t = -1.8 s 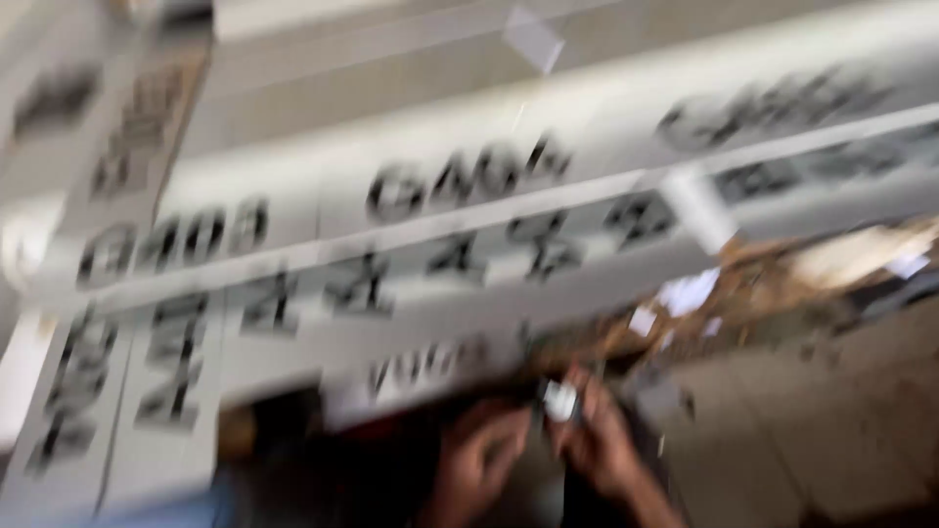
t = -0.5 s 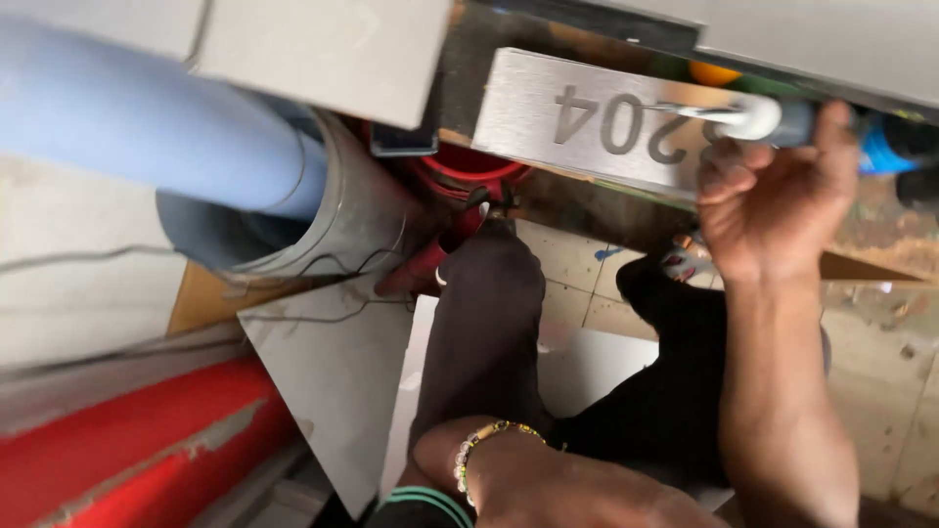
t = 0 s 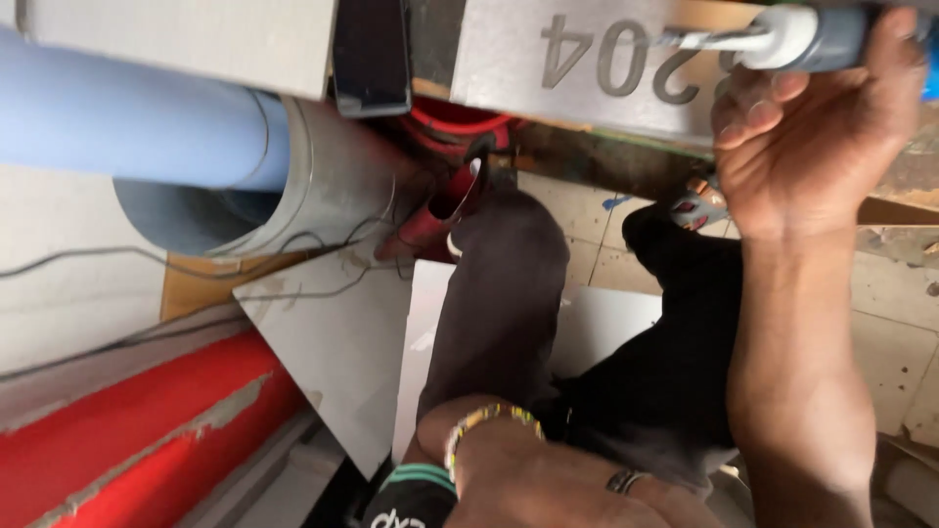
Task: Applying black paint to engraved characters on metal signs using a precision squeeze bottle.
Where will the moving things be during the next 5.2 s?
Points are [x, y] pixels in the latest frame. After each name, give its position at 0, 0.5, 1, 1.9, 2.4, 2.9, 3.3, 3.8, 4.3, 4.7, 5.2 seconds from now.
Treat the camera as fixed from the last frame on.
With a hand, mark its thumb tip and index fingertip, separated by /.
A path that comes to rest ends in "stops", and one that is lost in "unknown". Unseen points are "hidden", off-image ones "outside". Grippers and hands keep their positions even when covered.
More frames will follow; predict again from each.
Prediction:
squeeze bottle of black paint with white nozzle: [825, 37] [852, 54] [824, 6] [849, 60] [795, 56] [742, 52] hidden hidden hidden hidden [819, 63]
left hand: [640, 393]/[706, 407] outside [476, 47]/[489, 7] [575, 126]/outside [574, 129]/[560, 6] [573, 129]/[560, 11] [578, 125]/[557, 14] [576, 126]/[561, 12] [576, 126]/[561, 14] [576, 125]/[554, 14] [578, 126]/[563, 9]
right hand: [899, 18]/[793, 38] [921, 39]/[833, 63] outside [900, 48]/[847, 90] [798, 34]/[786, 69] [787, 33]/[765, 92] [768, 50]/[753, 94] [766, 67]/[730, 96] [779, 51]/[752, 92] [804, 54]/[760, 104] [813, 32]/[772, 115]

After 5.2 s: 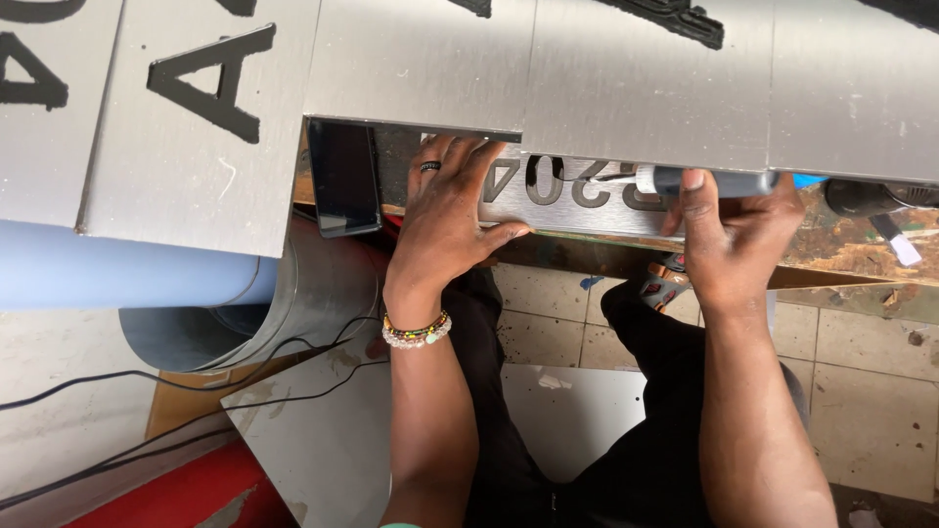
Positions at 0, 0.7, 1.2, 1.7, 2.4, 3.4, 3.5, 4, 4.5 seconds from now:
squeeze bottle of black paint with white nozzle: [701, 182] [688, 196] [681, 193] [708, 184] [743, 184] hidden hidden [760, 187] [738, 198]
right hand: [688, 162]/[679, 220] [674, 188]/[695, 207] [667, 186]/[688, 201] [694, 171]/[720, 195] [735, 164]/[745, 217] [735, 190]/[701, 210] [746, 168]/[708, 209] [745, 172]/[715, 226] [725, 181]/[750, 213]

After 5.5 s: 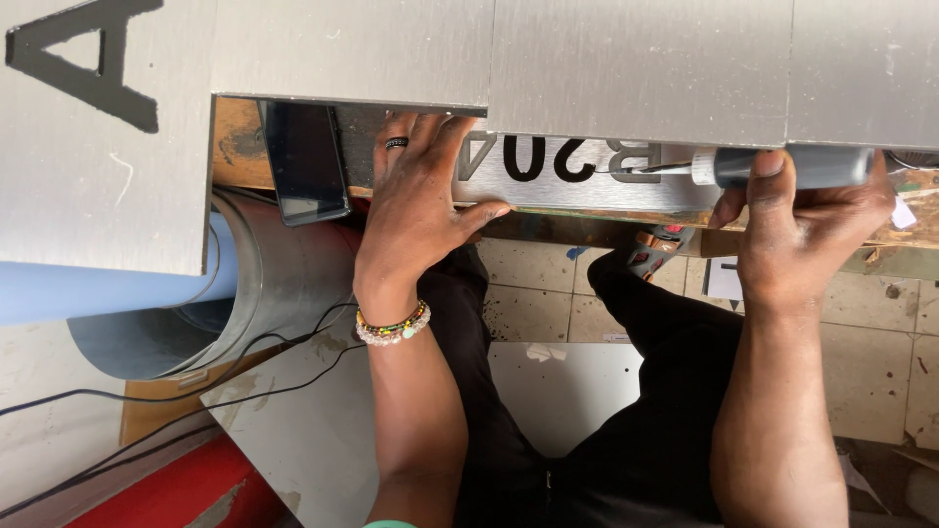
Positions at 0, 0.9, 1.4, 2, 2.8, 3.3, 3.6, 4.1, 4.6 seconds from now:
squeeze bottle of black paint with white nozzle: [779, 167] [826, 161] [852, 158] [861, 177] [842, 188] [813, 176] [822, 170] [822, 168] [803, 163]
left hand: [518, 210]/[475, 123] [512, 210]/[467, 144] [510, 210]/[462, 158] [511, 209]/[459, 162] [509, 212]/[467, 145] [510, 212]/[465, 148] [511, 211]/[464, 146] [512, 210]/[466, 144] [520, 208]/[461, 152]
right hand: [767, 143]/[785, 165] [791, 140]/[751, 203] [845, 127]/[843, 165] [865, 155]/[835, 189] [835, 168]/[833, 187] [799, 153]/[827, 161] [815, 149]/[878, 146] [818, 150]/[860, 142] [792, 135]/[812, 147]

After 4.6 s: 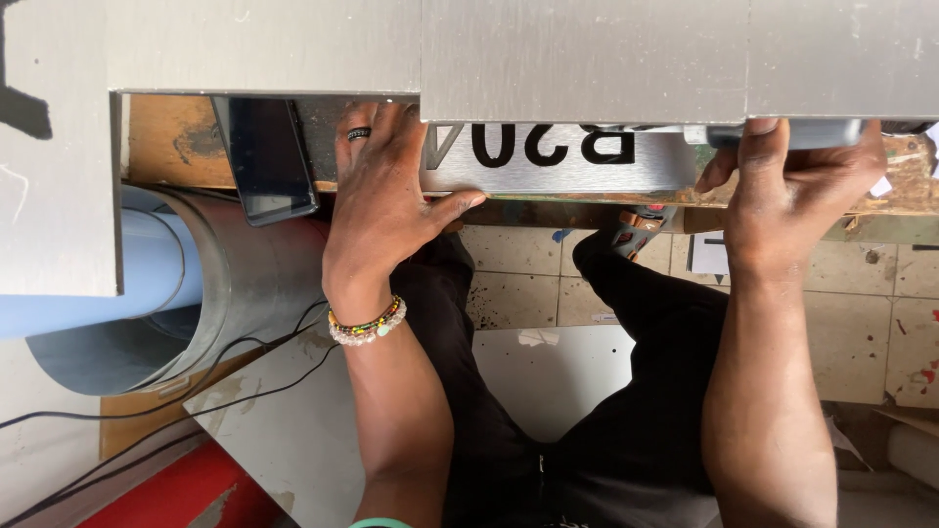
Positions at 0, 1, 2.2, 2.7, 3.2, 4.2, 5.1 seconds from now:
squeeze bottle of black paint with white nozzle: [778, 135] [497, 147] [466, 136] [499, 143] [470, 165] [487, 158] [693, 189]
left hand: [493, 195]/[429, 139] [464, 203]/[384, 87] [457, 204]/[378, 85] [453, 206]/[381, 87] [454, 206]/[382, 88] [461, 205]/[383, 90] [460, 230]/[383, 99]
right hand: [765, 106]/[786, 118] [561, 113]/[579, 198] [543, 94]/[559, 177] [564, 104]/[579, 179] [533, 147]/[562, 139] [548, 137]/[574, 150] [712, 145]/[695, 200]

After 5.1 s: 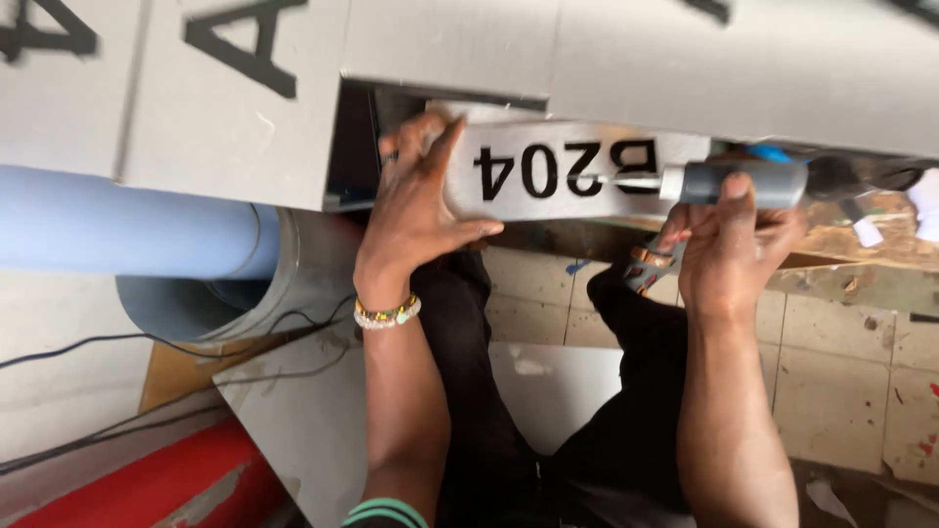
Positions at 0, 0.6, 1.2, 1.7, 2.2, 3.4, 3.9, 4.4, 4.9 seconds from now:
squeeze bottle of black paint with white nozzle: [729, 183] [773, 247] [756, 204] stops
metal sign engraved B204: [562, 169] [554, 220] [548, 335] [601, 442] hidden outside outside outside outside
left hand: [508, 235]/[462, 119] [494, 285]/[455, 186] [459, 407]/[433, 282] outside/[484, 358] unknown
right hand: [734, 177]/[716, 224] [742, 250]/[785, 224] [760, 250]/[763, 257] [826, 439]/[789, 406] unknown

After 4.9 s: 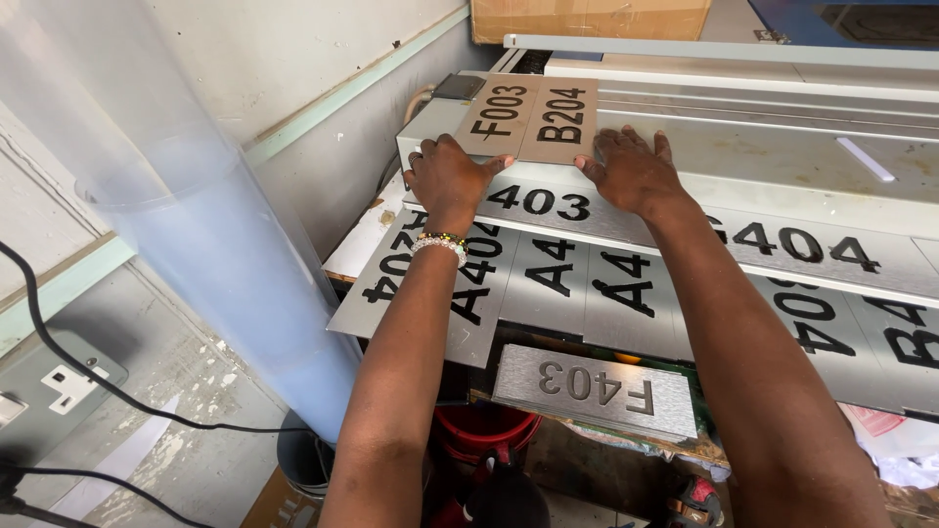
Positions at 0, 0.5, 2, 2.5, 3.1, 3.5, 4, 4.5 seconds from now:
squeeze bottle of black paint with white nozzle: [725, 424] [725, 424] [725, 424] [678, 400] [635, 377] [630, 377] [616, 373] [615, 371]
left hand: [505, 161]/[454, 154] [484, 166]/[444, 155] [542, 383]/[520, 346] [544, 418]/[523, 346] stops
right hand: [579, 153]/[597, 140] [568, 155]/[595, 144] [711, 444]/[739, 433] [701, 407]/[691, 398] [652, 360]/[644, 378] [643, 369]/[637, 383] [628, 361]/[627, 378] [637, 376]/[627, 390]

